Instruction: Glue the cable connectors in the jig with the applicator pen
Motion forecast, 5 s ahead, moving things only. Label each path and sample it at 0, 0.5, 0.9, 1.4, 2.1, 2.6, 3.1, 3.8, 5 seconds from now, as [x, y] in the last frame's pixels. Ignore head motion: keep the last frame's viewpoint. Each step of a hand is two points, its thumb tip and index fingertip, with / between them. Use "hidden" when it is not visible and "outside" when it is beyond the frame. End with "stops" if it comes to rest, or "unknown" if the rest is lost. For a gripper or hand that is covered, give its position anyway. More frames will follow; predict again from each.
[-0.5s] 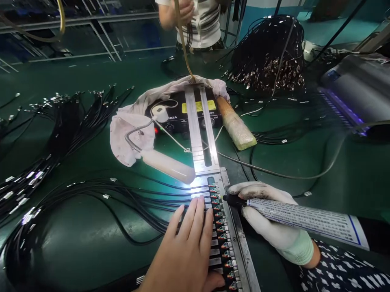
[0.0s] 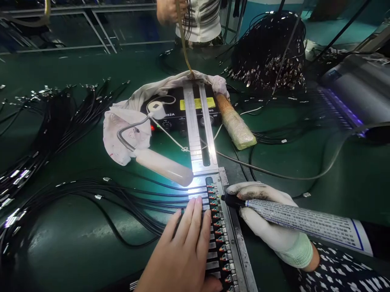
glue applicator syringe pen with printed label: [305, 222] [306, 222] [307, 222] [306, 221] [304, 219] [304, 220] [306, 222] [305, 221] [315, 246]
left hand: [216, 278]/[212, 213] [214, 275]/[212, 213] [229, 286]/[211, 216] [229, 281]/[211, 215] [226, 276]/[210, 216] [231, 286]/[210, 216] [215, 249]/[211, 214] [226, 282]/[211, 215] [227, 284]/[213, 222]
right hand: [243, 203]/[239, 200] [245, 206]/[240, 203] [245, 206]/[240, 202] [245, 207]/[241, 204] [245, 204]/[239, 199] [244, 205]/[240, 201] [245, 206]/[241, 202] [244, 204]/[240, 200] [247, 224]/[246, 215]

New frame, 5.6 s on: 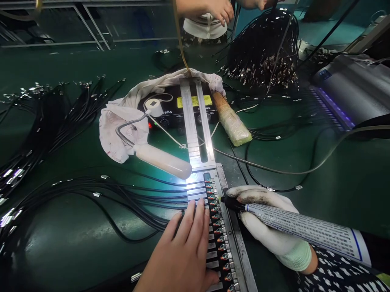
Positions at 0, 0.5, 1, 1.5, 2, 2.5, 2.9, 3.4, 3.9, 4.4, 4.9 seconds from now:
glue applicator syringe pen with printed label: [302, 228] [302, 226] [304, 229] [294, 223] [279, 218] [284, 219] [292, 221] [296, 222] [295, 219] [310, 247] [301, 240]
left hand: [225, 270]/[211, 214] [226, 269]/[211, 214] [224, 269]/[210, 215] [226, 267]/[210, 213] [227, 267]/[211, 214] [230, 268]/[211, 213] [223, 270]/[209, 214] [231, 271]/[210, 215] [224, 270]/[210, 216] [230, 285]/[213, 224] [224, 280]/[212, 225]
right hand: [241, 209]/[241, 203] [242, 208]/[239, 202] [242, 211]/[240, 204] [241, 211]/[241, 203] [241, 208]/[240, 199] [241, 208]/[239, 199] [241, 208]/[240, 201] [241, 211]/[241, 204] [239, 206]/[239, 198] [247, 226]/[248, 216] [241, 221]/[241, 210]

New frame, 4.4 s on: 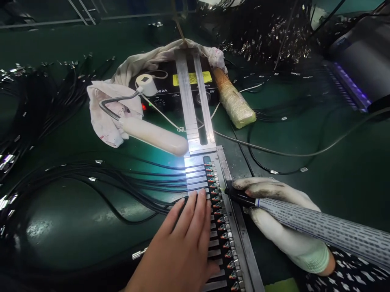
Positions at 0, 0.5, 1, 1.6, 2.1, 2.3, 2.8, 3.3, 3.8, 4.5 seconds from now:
glue applicator syringe pen with printed label: [317, 225] [308, 218] [313, 221] [317, 222] [316, 220] [320, 222] [328, 245] [319, 237] [306, 231] [325, 237]
left hand: [229, 261]/[212, 206] [223, 256]/[211, 207] [223, 255]/[211, 206] [222, 258]/[211, 207] [224, 256]/[211, 208] [225, 254]/[211, 206] [226, 265]/[214, 214] [224, 265]/[213, 216] [223, 259]/[212, 213] [224, 265]/[213, 215]
right hand: [248, 206]/[249, 196] [242, 202]/[242, 190] [244, 205]/[244, 193] [245, 204]/[244, 194] [243, 201]/[243, 191] [245, 203]/[245, 192] [246, 217]/[246, 205] [246, 215]/[247, 203] [249, 213]/[246, 206] [250, 213]/[248, 205]

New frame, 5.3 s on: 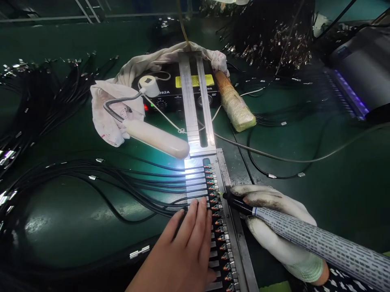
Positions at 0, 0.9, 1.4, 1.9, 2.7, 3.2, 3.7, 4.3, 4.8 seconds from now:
glue applicator syringe pen with printed label: [316, 238] [311, 243] [314, 245] [312, 242] [308, 249] [306, 251] [314, 258] [311, 251] [312, 251]
left hand: [220, 266]/[211, 218] [217, 271]/[213, 223] [218, 271]/[213, 222] [215, 271]/[213, 222] [214, 268]/[214, 223] [215, 268]/[214, 221] [217, 274]/[214, 222] [216, 269]/[213, 222] [216, 274]/[213, 224]
right hand: [247, 218]/[246, 204] [244, 219]/[245, 206] [245, 221]/[247, 209] [244, 217]/[245, 204] [245, 226]/[247, 213] [245, 227]/[248, 215] [247, 230]/[248, 220] [247, 229]/[248, 214] [246, 227]/[249, 214]

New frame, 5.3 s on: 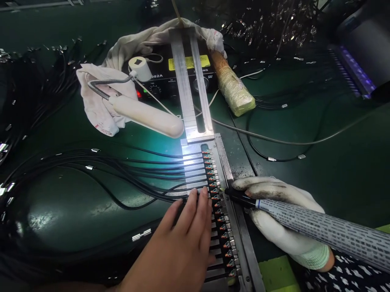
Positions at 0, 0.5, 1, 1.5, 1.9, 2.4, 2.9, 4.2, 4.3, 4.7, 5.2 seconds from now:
glue applicator syringe pen with printed label: [319, 228] [319, 227] [319, 227] [336, 252] [325, 243] [325, 244] [328, 247] [343, 261] [350, 270] [339, 263] [338, 263]
left hand: [217, 252]/[212, 207] [217, 250]/[212, 207] [217, 251]/[212, 208] [221, 265]/[213, 216] [220, 264]/[213, 216] [220, 267]/[213, 216] [219, 264]/[214, 215] [222, 266]/[213, 218] [222, 270]/[213, 221] [222, 268]/[216, 224] [219, 265]/[215, 225]
right hand: [248, 210]/[249, 197] [248, 209]/[248, 196] [247, 210]/[250, 195] [250, 222]/[253, 208] [248, 218]/[250, 204] [248, 219]/[250, 204] [251, 220]/[250, 208] [259, 231]/[261, 213] [263, 235]/[264, 216] [250, 227]/[252, 215] [250, 229]/[250, 215]

